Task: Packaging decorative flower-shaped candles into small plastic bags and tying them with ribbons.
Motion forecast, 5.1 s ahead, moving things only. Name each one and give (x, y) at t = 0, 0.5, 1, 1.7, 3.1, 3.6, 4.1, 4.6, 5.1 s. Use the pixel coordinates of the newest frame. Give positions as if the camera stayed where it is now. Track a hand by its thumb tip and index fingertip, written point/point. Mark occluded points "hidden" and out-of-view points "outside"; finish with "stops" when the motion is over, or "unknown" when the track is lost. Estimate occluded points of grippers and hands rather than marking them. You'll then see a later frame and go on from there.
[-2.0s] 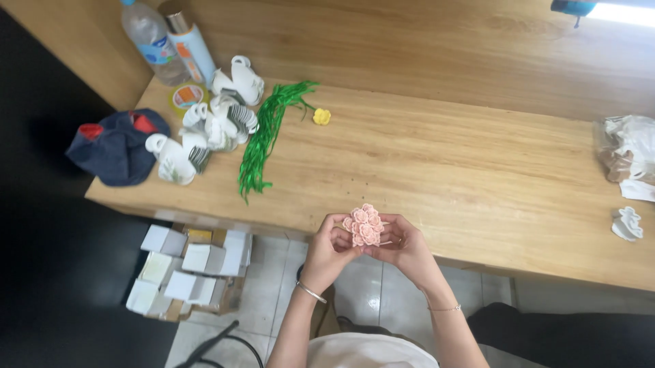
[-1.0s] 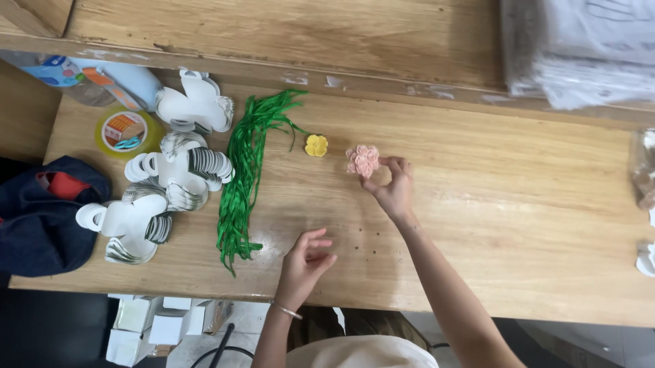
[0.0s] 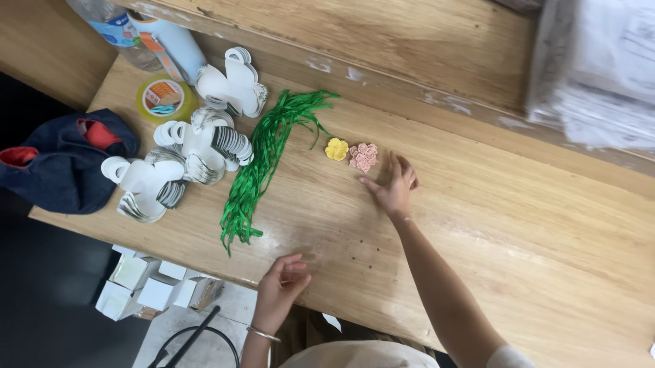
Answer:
left hand: (308, 279)/(301, 256) (292, 269)/(283, 254) outside outside outside outside outside outside outside
right hand: (360, 183)/(391, 155) (393, 238)/(376, 229) (259, 354)/(249, 342) outside outside outside outside outside outside

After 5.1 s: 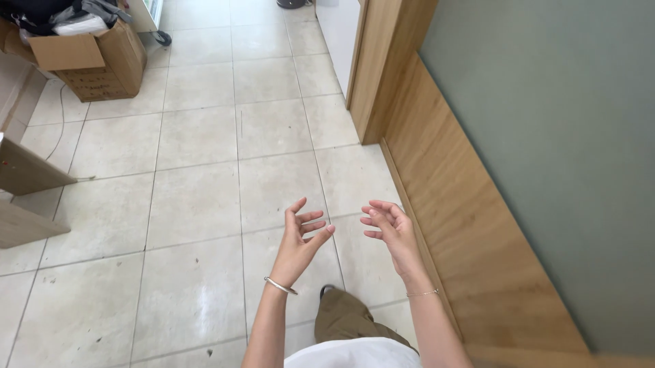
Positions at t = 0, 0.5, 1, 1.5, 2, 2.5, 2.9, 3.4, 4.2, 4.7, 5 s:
left hand: (331, 229)/(303, 200) (310, 96)/(293, 83) (281, 5)/outside outside outside outside outside outside outside outside outside
right hand: (375, 210)/(371, 202) (339, 84)/(338, 85) (313, 6)/(312, 8) outside outside outside outside outside outside outside outside

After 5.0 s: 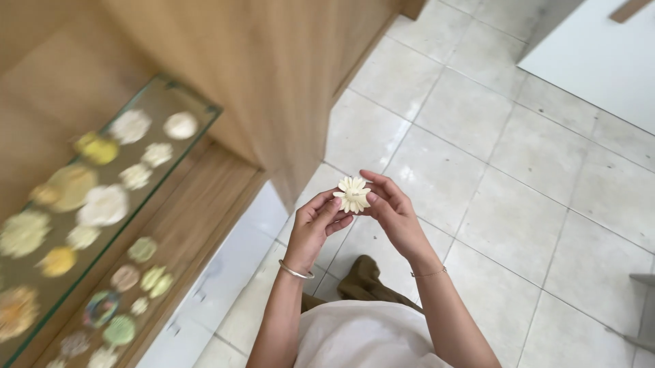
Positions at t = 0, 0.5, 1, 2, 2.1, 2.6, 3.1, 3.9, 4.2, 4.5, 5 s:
cream daisy candle: (352, 194) (474, 127) (516, 4) outside outside outside outside outside outside outside outside
left hand: (335, 199)/(346, 192) (458, 133)/(460, 133) (502, 4)/(504, 7) outside outside outside outside outside outside outside outside
right hand: (368, 196)/(363, 171) (478, 129)/(477, 118) (532, 13)/(520, 8) outside outside outside outside outside outside outside outside

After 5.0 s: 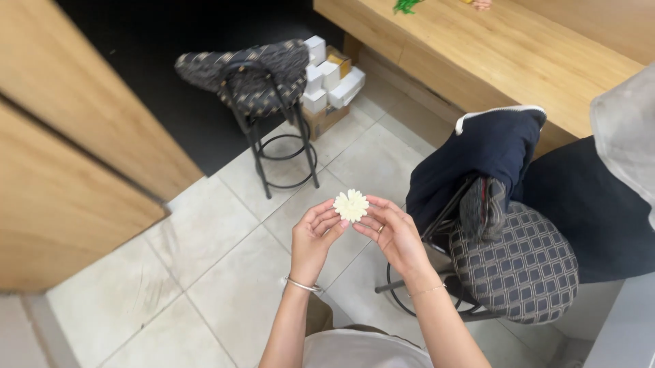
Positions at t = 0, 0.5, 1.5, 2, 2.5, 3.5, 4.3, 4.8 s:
cream daisy candle: (351, 205) (371, 73) outside (464, 29) (476, 24) hidden (475, 23) (475, 23)
left hand: (346, 223)/(335, 200) (362, 93)/(362, 76) (442, 10)/(444, 1) (409, 24)/(410, 24) (416, 14)/(415, 14) outside outside outside
right hand: (378, 207)/(367, 198) (391, 90)/(385, 84) (464, 14)/(460, 15) (469, 47)/(469, 46) (477, 41)/(480, 41) outside outside outside

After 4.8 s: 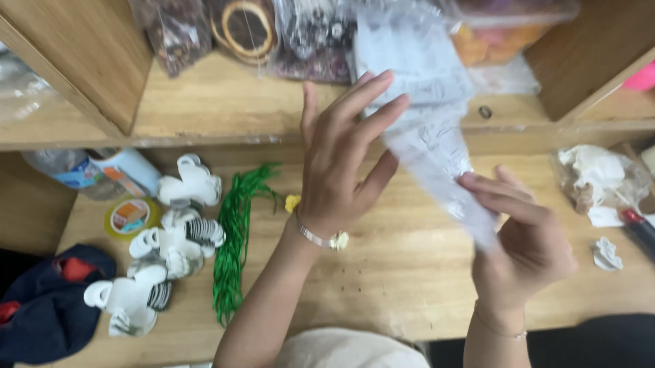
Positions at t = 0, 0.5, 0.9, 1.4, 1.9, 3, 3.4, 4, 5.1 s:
yellow flower candle: (293, 203) (293, 203) (293, 203) (293, 203) (293, 203) (293, 203) (294, 201) (283, 230) (305, 267)
small printed plastic bag: (446, 176) (340, 247) (327, 300) (317, 287) (324, 268) (293, 291) (248, 278) (252, 251) (295, 270)
left hand: (401, 146)/(404, 104) (330, 256)/(324, 236) (325, 295)/(320, 248) (316, 283)/(307, 234) (329, 268)/(322, 269) (305, 314)/(285, 259) (270, 295)/(237, 258) (271, 268)/(237, 228) (298, 297)/(287, 237)
right hand: (465, 195)/(478, 193) (354, 267)/(352, 247) (327, 295)/(317, 276) (346, 260)/(344, 261) (336, 270)/(338, 261) (312, 283)/(300, 278) (302, 215)/(298, 187) (285, 246)/(280, 216) (314, 265)/(303, 248)

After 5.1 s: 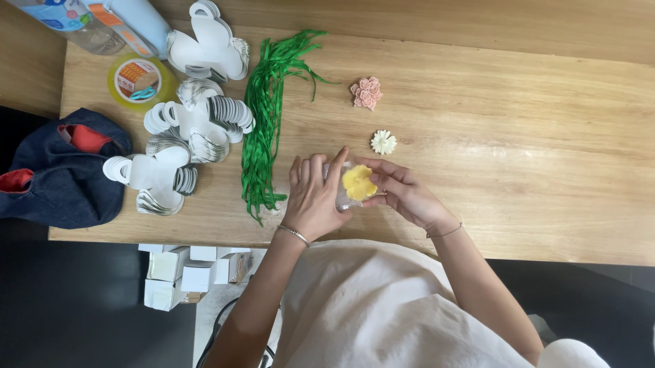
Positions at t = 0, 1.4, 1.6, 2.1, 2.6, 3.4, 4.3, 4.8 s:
yellow flower candle: (358, 183) (359, 180) (358, 190) (378, 219) (374, 206) (388, 211) (375, 205) (377, 203)
small printed plastic bag: (350, 186) (366, 180) (368, 184) (375, 208) (377, 197) (379, 197) (372, 192) (374, 197)
left hand: (346, 212)/(343, 146) (368, 179)/(368, 165) (373, 183)/(377, 172) (364, 204)/(368, 187) (377, 195)/(371, 192) (385, 211)/(371, 162) (363, 179)/(363, 184) (351, 191)/(357, 191)
right hand: (372, 183)/(358, 160) (409, 179)/(403, 162) (394, 190)/(400, 162) (404, 193)/(415, 161) (385, 209)/(393, 181) (412, 177)/(405, 180) (397, 178)/(395, 185) (395, 183)/(394, 192)

